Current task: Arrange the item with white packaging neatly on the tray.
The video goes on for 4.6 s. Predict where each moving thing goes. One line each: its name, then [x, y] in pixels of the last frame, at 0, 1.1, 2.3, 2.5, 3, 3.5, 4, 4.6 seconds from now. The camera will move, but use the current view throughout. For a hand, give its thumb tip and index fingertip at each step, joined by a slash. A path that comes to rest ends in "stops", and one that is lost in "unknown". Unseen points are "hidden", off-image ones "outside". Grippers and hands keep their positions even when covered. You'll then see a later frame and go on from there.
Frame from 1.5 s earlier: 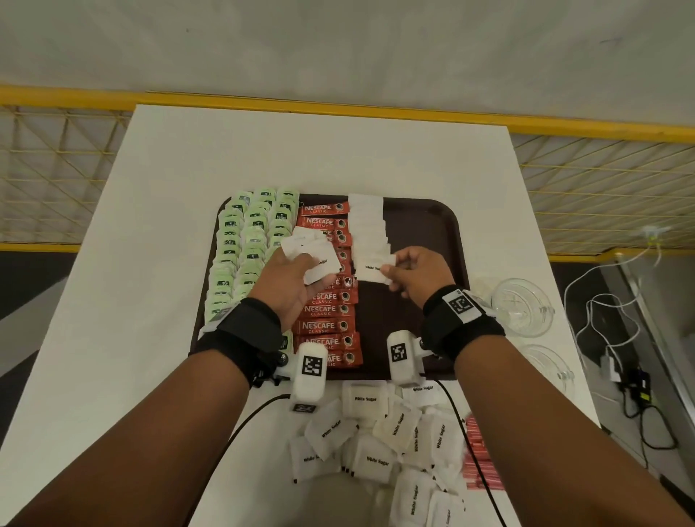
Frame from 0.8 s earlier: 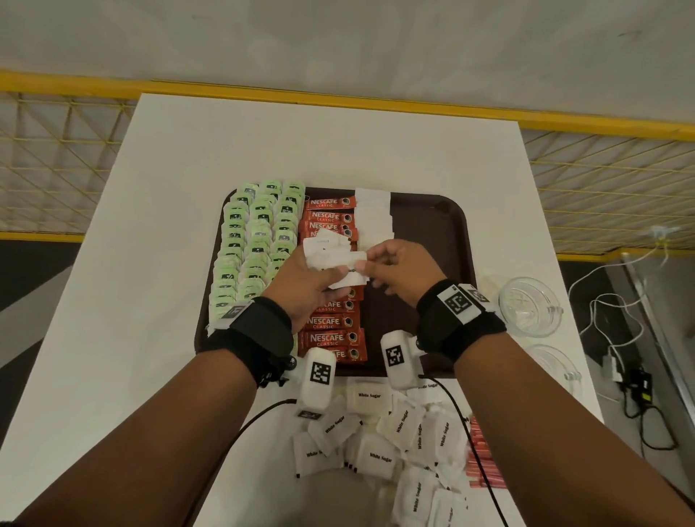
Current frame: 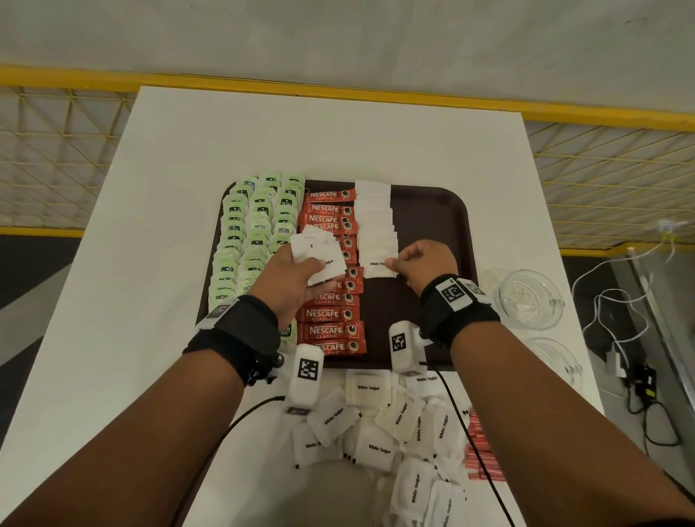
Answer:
bunch of white sugar packets: [318, 253] [323, 256] [328, 263] [329, 267] [346, 269] [334, 273] [346, 274] [347, 292]
white sugar packet: hidden hidden hidden hidden [368, 289] [382, 286] hidden hidden
left hand: [325, 262]/[321, 240] [327, 262]/[329, 245] [329, 269]/[329, 258] [333, 274]/[329, 260] [358, 284]/[349, 268] [334, 277]/[333, 266] [346, 283]/[346, 278] [341, 301]/[333, 278]
right hand: [384, 259]/[400, 260] [392, 264]/[398, 265] [396, 280]/[402, 280] [389, 279]/[398, 283] [375, 287]/[381, 282] [391, 281]/[401, 286] [384, 287]/[387, 283] [393, 280]/[404, 291]

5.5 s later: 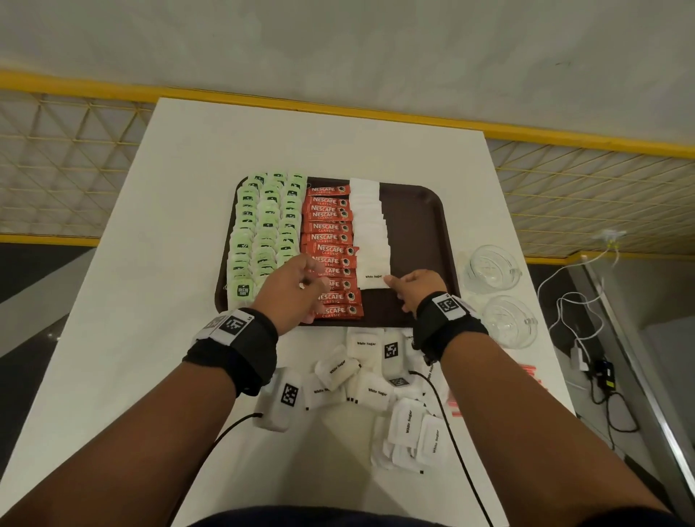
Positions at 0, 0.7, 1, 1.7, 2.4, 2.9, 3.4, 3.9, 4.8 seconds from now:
bunch of white sugar packets: [410, 427] [410, 427] [410, 427] [420, 419] [423, 404] [408, 324] [367, 282] [323, 257] [337, 260]
left hand: [327, 279]/[325, 269] [362, 361]/[365, 364] [374, 378]/[373, 382] [415, 441]/[394, 409] [411, 416]/[388, 373] [397, 329]/[400, 304] [361, 274]/[370, 259] [317, 248]/[319, 240] [337, 256]/[340, 246]
right hand: [383, 274]/[397, 287] [440, 430]/[438, 412] [429, 456]/[439, 411] [431, 453]/[439, 411] [451, 435]/[450, 394] [435, 331]/[428, 327] [377, 293]/[380, 289] [384, 286]/[386, 290] [381, 287]/[386, 286]

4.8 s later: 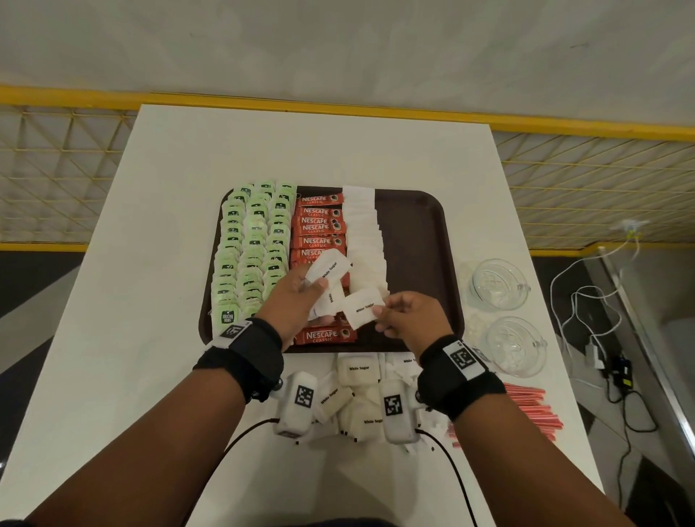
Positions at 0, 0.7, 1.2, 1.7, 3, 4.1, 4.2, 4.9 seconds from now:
bunch of white sugar packets: [327, 281] [333, 295] [324, 305] [338, 313] [341, 316] hidden hidden hidden
left hand: [325, 279]/[329, 267] [332, 292]/[333, 278] [321, 300]/[330, 285] [340, 316]/[340, 290] [346, 317]/[352, 291] [336, 256]/[330, 221] [331, 262]/[326, 227] [339, 281]/[339, 265]
right hand: [375, 309]/[380, 308] [372, 287]/[383, 290] [385, 314]/[392, 311] [371, 295]/[385, 293] [377, 326]/[383, 321] [403, 204]/[406, 205] [401, 202]/[404, 202] [412, 214]/[417, 211]

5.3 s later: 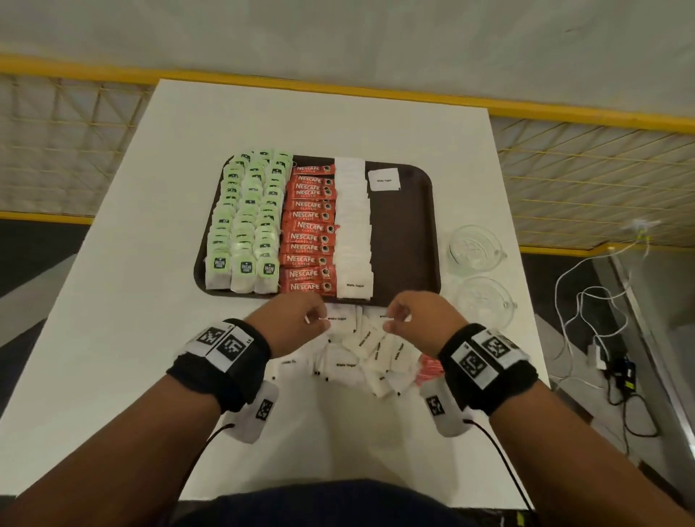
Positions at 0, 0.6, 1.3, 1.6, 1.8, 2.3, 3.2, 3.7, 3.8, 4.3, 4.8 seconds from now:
bunch of white sugar packets: hidden hidden [309, 345] [304, 338] [321, 298] [354, 221] [322, 175] [336, 186] [341, 186] [338, 186] [359, 192]
white sugar packet: hidden hidden [402, 342] [411, 324] [398, 305] [382, 229] [384, 186] hidden hidden hidden hidden
white sugar packet: hidden hidden hidden hidden hidden hidden hidden hidden [352, 193] [384, 193] hidden
left hand: [330, 320]/[324, 319] [315, 349]/[289, 326] [311, 357]/[288, 335] [301, 351]/[289, 334] [317, 305]/[311, 297] [366, 232]/[359, 212] [324, 180]/[317, 165] [333, 187]/[331, 181] [341, 186]/[340, 178] [330, 183]/[336, 183] [348, 185]/[345, 182]
right hand: [382, 323]/[389, 316] [393, 358]/[412, 334] [401, 349]/[407, 337] [416, 330]/[422, 327] [406, 306]/[409, 304] [383, 233]/[384, 233] [380, 184]/[391, 191] [367, 170]/[373, 182] [354, 188]/[360, 193] [387, 190]/[396, 194] [369, 194]/[372, 195]

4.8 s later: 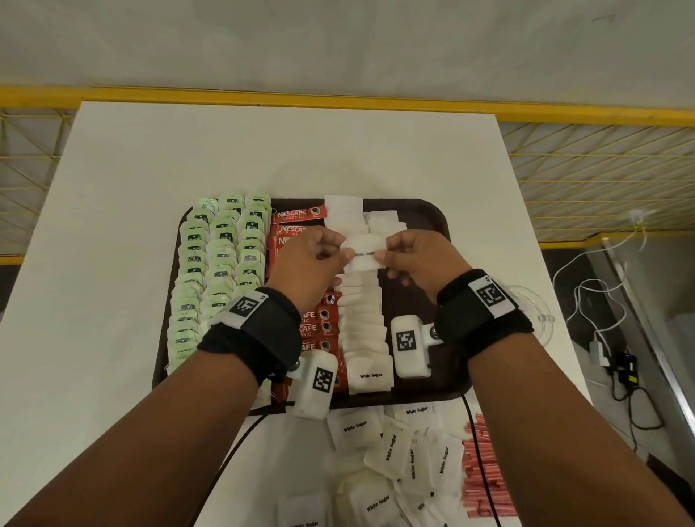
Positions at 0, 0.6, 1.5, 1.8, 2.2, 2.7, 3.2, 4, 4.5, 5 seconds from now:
bunch of white sugar packets: [364, 252] [393, 249] [392, 249] [392, 249] [392, 249] [392, 249] [392, 249] [392, 249] [392, 249] hidden
bunch of white sugar packets: hidden hidden [398, 449] [404, 454] [402, 446] [394, 452] [391, 454] [383, 352] [360, 296] [319, 271]
white sugar packet: hidden hidden hidden hidden hidden hidden hidden hidden [383, 305] [402, 266]
left hand: [349, 248]/[344, 241] [319, 271]/[324, 272] [340, 424]/[326, 413] [365, 437]/[341, 406] [373, 451]/[363, 405] [381, 474]/[372, 418] [395, 475]/[388, 450] [388, 360]/[373, 341] [366, 292]/[364, 270] [321, 270]/[326, 256]
right hand: [376, 253]/[379, 252] [402, 244]/[416, 258] [445, 481]/[458, 442] [433, 504]/[446, 442] [425, 475]/[439, 450] [421, 466]/[422, 436] [411, 476]/[403, 446] [392, 368]/[412, 347] [377, 315]/[387, 309] [410, 263]/[416, 261]

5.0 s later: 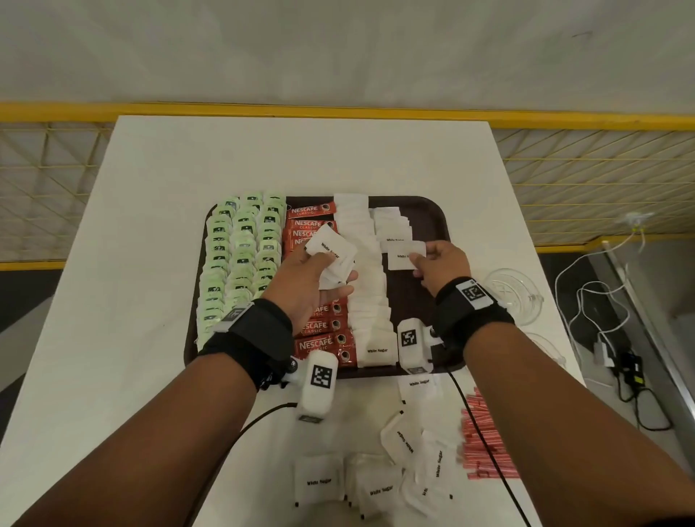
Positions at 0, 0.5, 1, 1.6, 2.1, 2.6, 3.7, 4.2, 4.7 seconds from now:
bunch of white sugar packets: [331, 255] [332, 263] [346, 269] [341, 271] [348, 274] [352, 278] [362, 280] [410, 286] [406, 286]
white sugar packet: hidden hidden [392, 238] [399, 256] hidden hidden hidden hidden hidden
white sugar packet: hidden hidden hidden hidden [385, 266] [399, 266] hidden hidden hidden
left hand: [333, 253]/[337, 242] [331, 263]/[333, 251] [346, 264]/[349, 251] [340, 274]/[339, 255] [348, 278]/[351, 257] [349, 278]/[347, 269] [357, 278]/[360, 266] [354, 276]/[355, 263] [352, 300]/[354, 291]
right hand: [412, 252]/[417, 251] [404, 239]/[421, 246] [397, 242]/[403, 238] [403, 251]/[418, 249] [396, 265]/[397, 265] [405, 265]/[417, 271] [401, 261]/[407, 266] [422, 281]/[424, 284] [415, 282]/[425, 280]

